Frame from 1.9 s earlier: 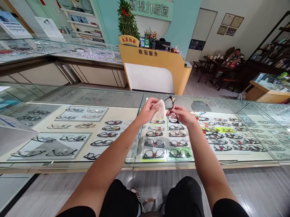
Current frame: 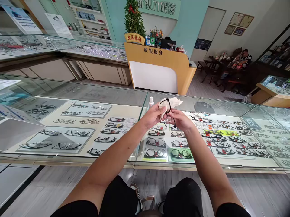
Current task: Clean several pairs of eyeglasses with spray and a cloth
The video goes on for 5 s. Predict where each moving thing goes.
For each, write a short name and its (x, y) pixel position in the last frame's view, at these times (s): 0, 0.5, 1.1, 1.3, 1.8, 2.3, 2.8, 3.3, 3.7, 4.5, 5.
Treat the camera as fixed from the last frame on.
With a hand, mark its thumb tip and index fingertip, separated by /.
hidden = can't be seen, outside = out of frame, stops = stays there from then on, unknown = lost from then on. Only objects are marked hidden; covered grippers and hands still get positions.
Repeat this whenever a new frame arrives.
cream cleaning cloth: (170, 104) (166, 108) (167, 106) (166, 108) (166, 107) (165, 103) (164, 97) (171, 103) (166, 115) (172, 120) (171, 120)
left hand: (168, 107)/(165, 109) (165, 103)/(164, 108) (169, 111)/(166, 106) (167, 106)/(164, 107) (167, 112)/(167, 105) (162, 101)/(163, 104) (164, 107)/(166, 98) (163, 110)/(171, 104) (172, 114)/(165, 116) (173, 119)/(171, 117) (171, 112)/(171, 114)
right hand: (168, 113)/(167, 115) (163, 117)/(161, 115) (166, 114)/(164, 116) (164, 117)/(162, 117) (166, 114)/(164, 115) (170, 110)/(169, 114) (173, 107)/(170, 110) unknown

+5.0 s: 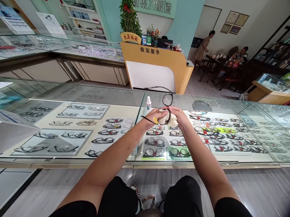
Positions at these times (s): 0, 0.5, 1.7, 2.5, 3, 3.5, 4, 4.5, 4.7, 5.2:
black-framed eyeglasses with yellow tag: (167, 107) (167, 107) (167, 107) (175, 101) (176, 110) (170, 112) (167, 105) (170, 104) (170, 104) (168, 105)
cream cleaning cloth: (169, 119) hidden (167, 119) (162, 112) (160, 111) (165, 121) (166, 114) stops
right hand: (169, 107)/(164, 109) (169, 107)/(166, 108) (168, 107)/(165, 108) (176, 102)/(174, 102) (180, 103)/(174, 101) (174, 109)/(166, 107) (170, 105)/(167, 108) (170, 105)/(169, 107) (170, 105)/(169, 109) (168, 107)/(166, 111)

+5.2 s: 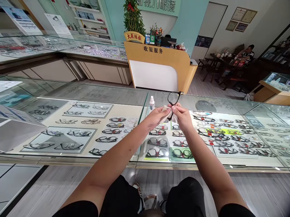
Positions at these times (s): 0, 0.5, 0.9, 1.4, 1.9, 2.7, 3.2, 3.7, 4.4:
black-framed eyeglasses with yellow tag: (172, 105) (173, 105) (172, 105) (173, 105) (173, 104) (172, 106) (177, 105) (170, 112) (166, 114)
cream cleaning cloth: (169, 113) (168, 112) (168, 112) (169, 114) (169, 114) (166, 107) (164, 104) (167, 105) (165, 108)
left hand: (172, 109)/(172, 112) (175, 116)/(173, 112) (175, 116)/(173, 111) (171, 106)/(172, 110) (172, 107)/(171, 107) unknown
right hand: (171, 107)/(170, 111) (173, 106)/(170, 109) (172, 106)/(169, 106) (173, 106)/(169, 108) (172, 106)/(170, 111) (174, 107)/(168, 106) (181, 102)/(178, 101) (168, 112)/(169, 117) (166, 114)/(165, 114)

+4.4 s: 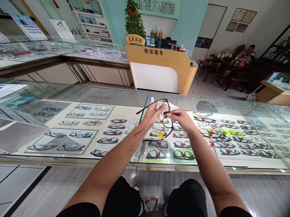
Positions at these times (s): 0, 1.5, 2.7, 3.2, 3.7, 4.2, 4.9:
black-framed eyeglasses with yellow tag: (166, 115) (168, 116) (168, 114) (178, 104) (187, 99) (189, 98) (178, 101)
cream cleaning cloth: (165, 108) (167, 109) (165, 108) (164, 109) (161, 114) (161, 116) (160, 120)
left hand: (167, 104)/(164, 109) (171, 109)/(166, 109) (165, 102)/(165, 107) (164, 102)/(163, 104) (166, 107)/(165, 112) (169, 113)/(169, 105) (167, 108)/(168, 108)
right hand: (166, 115)/(166, 115) (168, 113)/(167, 116) (168, 112)/(166, 116) (180, 103)/(177, 105) (190, 98)/(186, 99) (189, 98)/(187, 99) (188, 100)/(186, 103)

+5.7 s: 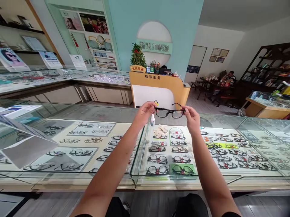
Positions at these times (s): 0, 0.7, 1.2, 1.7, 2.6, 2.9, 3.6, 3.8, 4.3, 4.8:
black-framed eyeglasses with yellow tag: (170, 112) (171, 93) (179, 90) (183, 91) (179, 92) (172, 93) (164, 112) (163, 117) (162, 120) (160, 120)
left hand: (155, 107)/(156, 107) (147, 86)/(150, 81) (151, 94)/(155, 78) (157, 108)/(158, 77) (152, 95)/(156, 82) (151, 92)/(150, 82) (152, 109)/(151, 105) (152, 114)/(151, 111) (154, 117)/(151, 116) (151, 117)/(150, 116)
right hand: (185, 108)/(182, 107) (194, 92)/(191, 87) (204, 93)/(201, 83) (213, 96)/(212, 80) (203, 92)/(198, 84) (196, 94)/(192, 83) (178, 110)/(175, 107) (176, 115)/(173, 113) (174, 117)/(169, 118) (174, 118)/(169, 119)

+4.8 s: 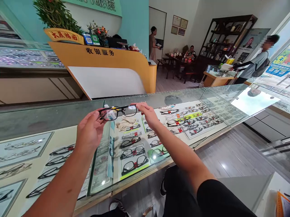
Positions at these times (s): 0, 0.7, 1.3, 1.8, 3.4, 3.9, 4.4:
black-framed eyeglasses with yellow tag: (119, 112) (117, 115) (118, 120) (123, 125) hidden hidden (167, 104)
left hand: (102, 110)/(102, 110) (99, 110)/(106, 111) (106, 112)/(111, 115) (114, 113)/(119, 117) unknown
right hand: (136, 104)/(132, 107) (135, 109)/(131, 107) (133, 115)/(128, 114) (126, 125)/(125, 124) (153, 99)/(150, 96) (149, 101)/(146, 98) (146, 103)/(144, 100)

